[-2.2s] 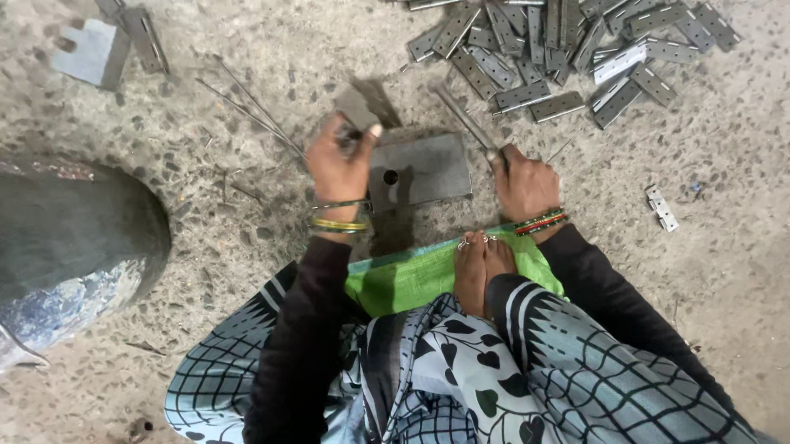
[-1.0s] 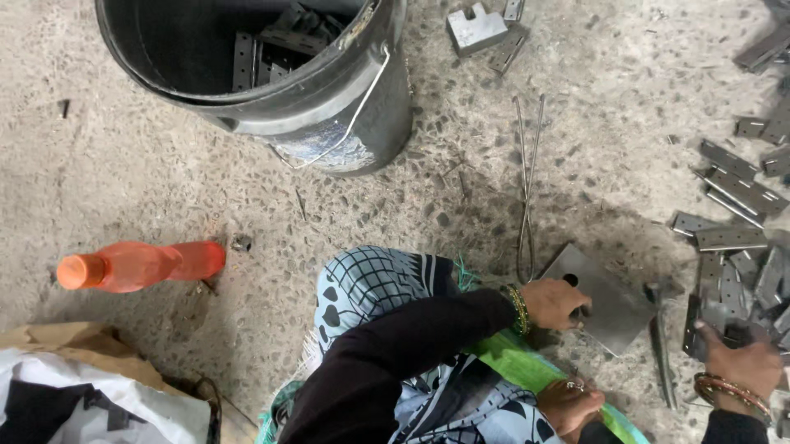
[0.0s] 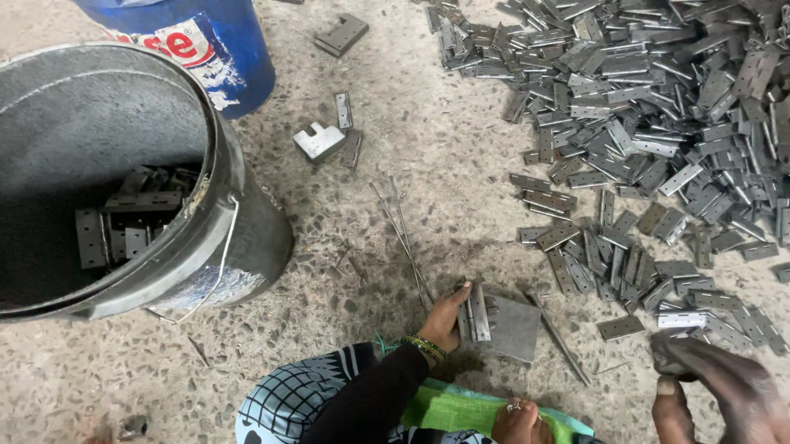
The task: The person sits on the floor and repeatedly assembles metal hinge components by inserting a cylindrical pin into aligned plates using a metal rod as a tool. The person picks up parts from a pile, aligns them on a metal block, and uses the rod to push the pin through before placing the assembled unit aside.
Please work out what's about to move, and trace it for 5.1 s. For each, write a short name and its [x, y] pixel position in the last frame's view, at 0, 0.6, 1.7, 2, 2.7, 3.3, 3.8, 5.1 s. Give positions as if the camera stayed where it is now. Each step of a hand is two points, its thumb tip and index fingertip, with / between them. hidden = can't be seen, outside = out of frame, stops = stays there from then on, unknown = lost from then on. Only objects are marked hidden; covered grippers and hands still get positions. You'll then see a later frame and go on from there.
bunch of steel hinges: [474, 313] [461, 316] [456, 292] [452, 295] [453, 297] [459, 286] [452, 293] [455, 298]
left hand: [470, 282]/[482, 291] [461, 286]/[471, 291] [463, 277]/[469, 281] [462, 281]/[462, 284] [469, 299]/[459, 293] [457, 272]/[468, 280] [462, 282]/[462, 282] [469, 293]/[452, 292]
right hand: [654, 376]/[677, 343] [593, 391]/[599, 352] [550, 279]/[566, 286] [520, 296]/[515, 315] [484, 313]/[486, 309] [480, 304]/[479, 298] [569, 251]/[568, 229] [500, 319]/[528, 302]

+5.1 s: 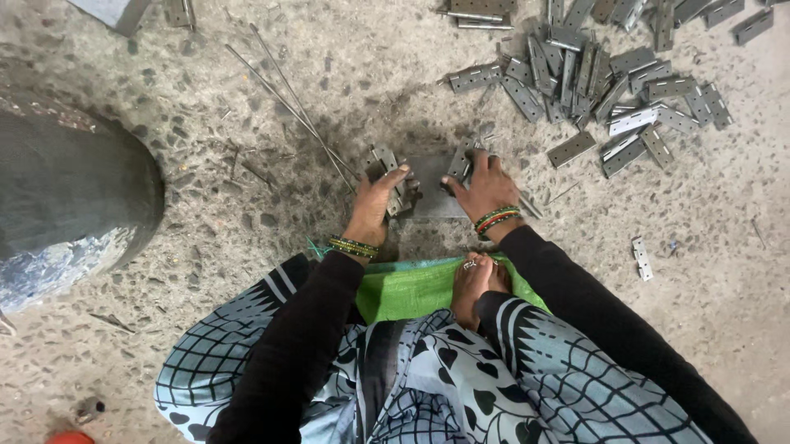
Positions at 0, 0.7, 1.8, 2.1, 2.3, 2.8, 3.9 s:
folded steel hinge: [474, 78] [474, 78] [475, 79] [471, 85] [483, 72] [441, 166] [425, 190]
left hand: [404, 171]/[387, 170] [420, 178]/[408, 167] [397, 168]/[403, 169] [398, 168]/[397, 169] [397, 169]/[398, 168] [396, 172]/[373, 174] [417, 182]/[394, 172]
right hand: [449, 184]/[475, 154] [434, 199]/[429, 191] [481, 100]/[487, 65] [484, 93]/[486, 78] [511, 77]/[503, 66] [460, 191]/[466, 161] [440, 201]/[434, 193]

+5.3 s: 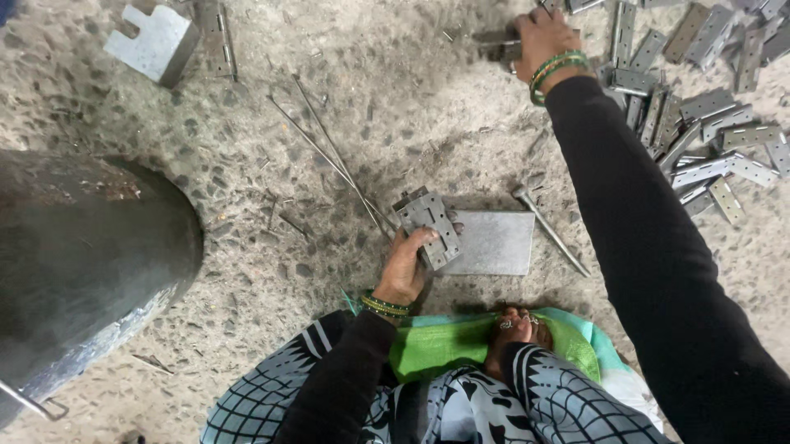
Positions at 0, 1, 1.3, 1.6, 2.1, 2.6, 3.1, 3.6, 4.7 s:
folded steel hinge: hidden [504, 187] [504, 187] [504, 187] [504, 187] [504, 187] [504, 187] [504, 187] [499, 220]
left hand: [436, 230]/[430, 214] [435, 232]/[419, 220] [436, 235]/[427, 220] [435, 237]/[429, 222] [442, 240]/[428, 220] [455, 245]/[435, 223] [455, 249]/[443, 227] [434, 231]/[408, 222] [432, 233]/[417, 223]
right hand: [517, 64]/[519, 24] [499, 260]/[495, 226] [493, 264]/[487, 234] [494, 244]/[507, 236] [507, 228]/[499, 226] [472, 265]/[475, 254] [483, 262]/[482, 259] [490, 246]/[490, 223] [512, 227]/[506, 221]

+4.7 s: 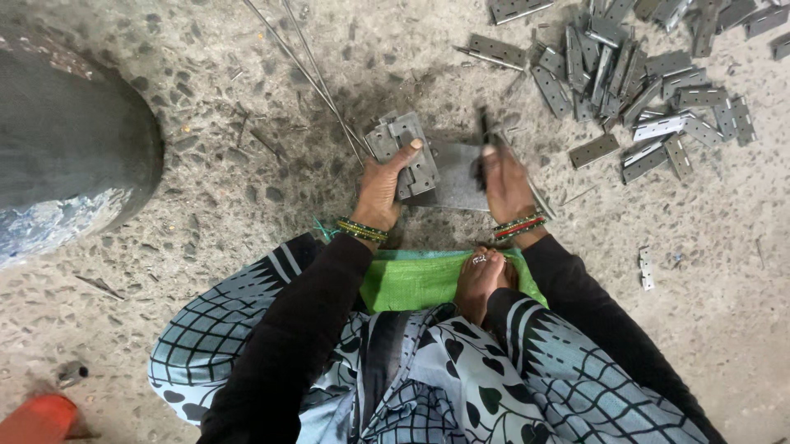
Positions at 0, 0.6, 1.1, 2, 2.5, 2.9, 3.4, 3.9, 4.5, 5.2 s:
metal rod tool: [531, 183] [531, 183] [531, 183] [531, 183] [531, 183] [531, 183] [531, 183] [511, 156] [500, 150] [469, 163]
bunch of steel hinges: [404, 155] [402, 155] [416, 149] [412, 155] [412, 159] [414, 156] [471, 166] stops
folded steel hinge: [484, 138] [420, 175] hidden hidden hidden hidden hidden hidden hidden hidden
folded steel hinge: [496, 52] [496, 52] [488, 59] [470, 158] [480, 144] [434, 157] hidden hidden hidden hidden
left hand: [416, 148]/[400, 144] [420, 149]/[419, 143] [409, 146]/[417, 137] [414, 147]/[411, 136] [418, 150]/[397, 143] [418, 161]/[415, 150] [484, 187]/[482, 145] [481, 188]/[482, 155] [474, 193]/[477, 156] [476, 192]/[477, 157]
right hand: [495, 150]/[489, 149] [411, 216]/[419, 182] [499, 71]/[505, 52] [477, 181]/[489, 154] [501, 158]/[499, 145] [443, 210]/[444, 169] [489, 187]/[501, 150] [526, 189]/[537, 177] [512, 185]/[511, 179] [491, 211]/[496, 216]

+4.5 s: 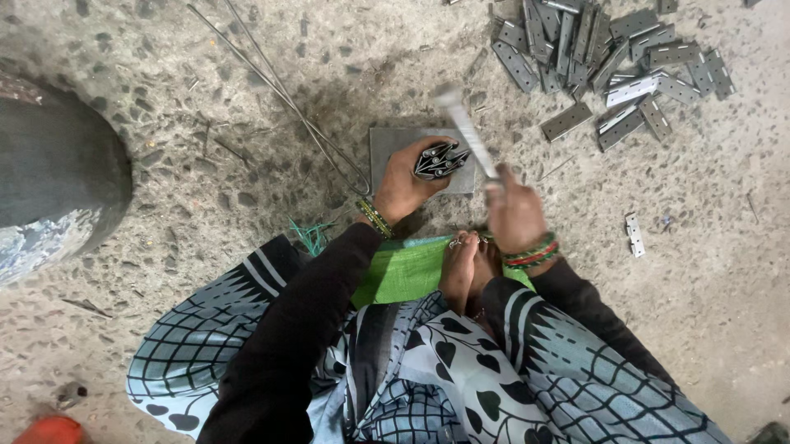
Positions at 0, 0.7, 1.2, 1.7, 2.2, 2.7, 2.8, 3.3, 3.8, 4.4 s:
metal rod tool: [469, 136] [439, 152] [481, 135] [491, 131] [515, 167] stops
bunch of steel hinges: [441, 160] [445, 157] [445, 161] [435, 156] [241, 15] hidden hidden hidden hidden hidden
folded steel hinge: [565, 121] [565, 121] [565, 121] [565, 121] [565, 121] [592, 122] [588, 114] [570, 99] [463, 139] hidden
left hand: [452, 182]/[451, 144] [454, 181]/[451, 144] [450, 185]/[451, 148] [449, 178]/[447, 147] [281, 124]/[268, 85] [478, 250]/[472, 237] [482, 231]/[476, 224] [423, 190]/[420, 174] [410, 161]/[399, 156] [417, 158]/[425, 159]
right hand: [488, 170]/[488, 164] [470, 198]/[477, 203] [507, 192]/[505, 208] [505, 178]/[502, 195] [546, 146]/[561, 142] [556, 129]/[598, 128] [559, 129]/[602, 123] [560, 125]/[551, 105] [463, 167]/[463, 160] [453, 164]/[433, 169]

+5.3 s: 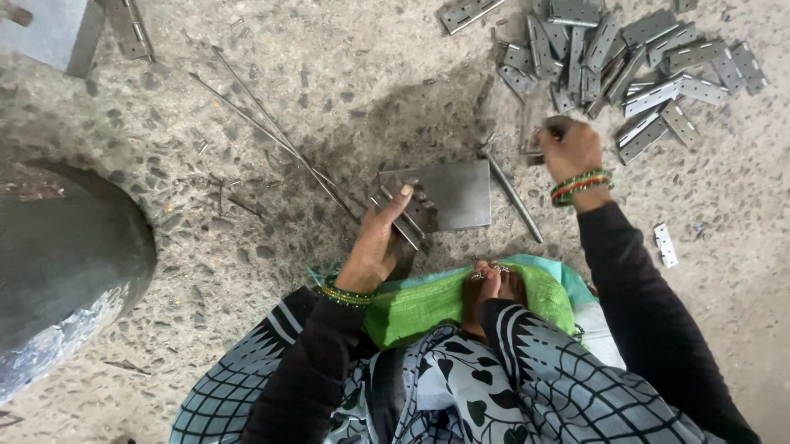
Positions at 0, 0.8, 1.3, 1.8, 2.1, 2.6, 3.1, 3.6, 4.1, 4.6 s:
bunch of steel hinges: [401, 216] [391, 205] [384, 211] [381, 203] [379, 195] [380, 217] [381, 208] [378, 198] stops
left hand: [404, 193]/[409, 188] [403, 192]/[402, 188] [402, 199]/[393, 185] [394, 188]/[396, 185] [386, 180]/[386, 176] [396, 200]/[377, 193] [403, 203]/[396, 186] [393, 192]/[389, 183] [390, 194]/[388, 185] [386, 190]/[380, 179]
right hand: [543, 129]/[541, 127] [556, 115]/[576, 118] [421, 230]/[420, 223] [516, 82]/[535, 62] [523, 143]/[517, 143] [442, 194]/[443, 207] [437, 196]/[439, 192] [421, 186]/[419, 180] [477, 108]/[502, 93] [462, 188]/[462, 188]

